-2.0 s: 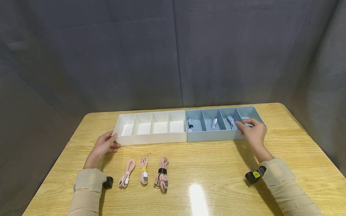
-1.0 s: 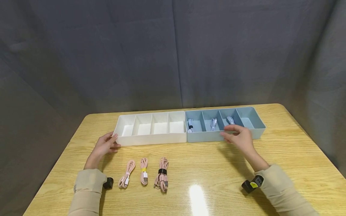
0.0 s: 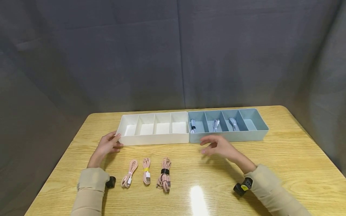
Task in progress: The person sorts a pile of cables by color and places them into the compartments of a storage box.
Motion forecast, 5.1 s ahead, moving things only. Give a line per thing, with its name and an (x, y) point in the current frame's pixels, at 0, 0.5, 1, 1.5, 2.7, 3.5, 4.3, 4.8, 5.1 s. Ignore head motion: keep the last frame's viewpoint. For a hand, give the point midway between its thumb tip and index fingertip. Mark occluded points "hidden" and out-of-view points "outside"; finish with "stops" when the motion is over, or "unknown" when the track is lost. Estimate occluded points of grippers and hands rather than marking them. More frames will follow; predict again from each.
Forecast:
pink cable with black strap: (165, 175) (165, 175) (165, 175) (165, 175) (165, 175) (167, 174) (172, 170) (172, 161) (171, 152)
right hand: (200, 144) (191, 145) (182, 149) (174, 150) (165, 160) (170, 162) (177, 157) (179, 151) (180, 145)

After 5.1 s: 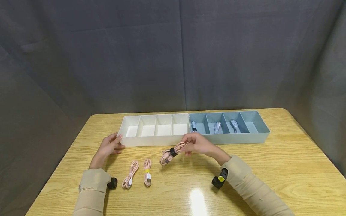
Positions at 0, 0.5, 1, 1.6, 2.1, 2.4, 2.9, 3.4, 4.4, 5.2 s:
pink cable with black strap: (172, 153) (175, 136) (181, 122) (185, 119) (183, 129) stops
right hand: (181, 146) (184, 136) (189, 127) (190, 124) (187, 126) (186, 127) (184, 128) (186, 126) (177, 136) (166, 143)

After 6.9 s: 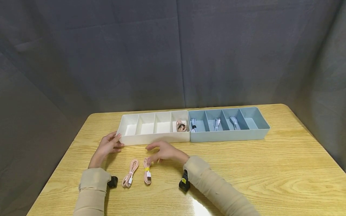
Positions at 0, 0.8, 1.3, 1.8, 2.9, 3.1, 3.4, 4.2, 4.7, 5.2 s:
pink cable with yellow strap: (147, 170) (147, 170) (145, 172) (146, 172) (151, 166) (150, 160) (150, 149) (161, 122) (162, 128) (159, 128)
right hand: (149, 152) (147, 159) (150, 162) (151, 164) (159, 157) (159, 152) (160, 144) (168, 127) (169, 124) (168, 127)

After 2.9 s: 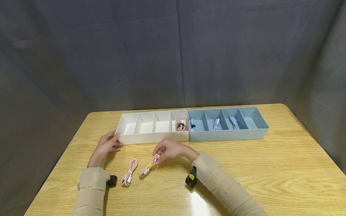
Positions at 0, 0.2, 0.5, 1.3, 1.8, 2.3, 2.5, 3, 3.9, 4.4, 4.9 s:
pink cable with yellow strap: (150, 166) (149, 160) (149, 148) (160, 121) (161, 127) (158, 127) stops
right hand: (158, 157) (158, 151) (159, 143) (167, 126) (169, 123) (167, 126) (165, 128) (156, 138) (145, 146) (141, 150) (139, 155)

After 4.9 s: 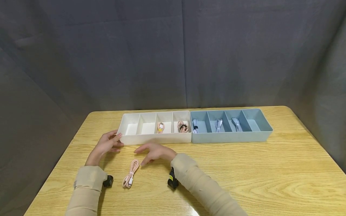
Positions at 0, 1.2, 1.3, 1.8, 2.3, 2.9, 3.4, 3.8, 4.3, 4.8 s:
pink cable with white tie: (131, 173) (131, 175) (131, 175) (129, 174) (132, 171) (135, 168) (136, 164) (138, 156) (141, 141) (145, 128)
right hand: (141, 156) (139, 162) (139, 163) (141, 165) (144, 161) (147, 160) (148, 158) (150, 152) (152, 141) (154, 132)

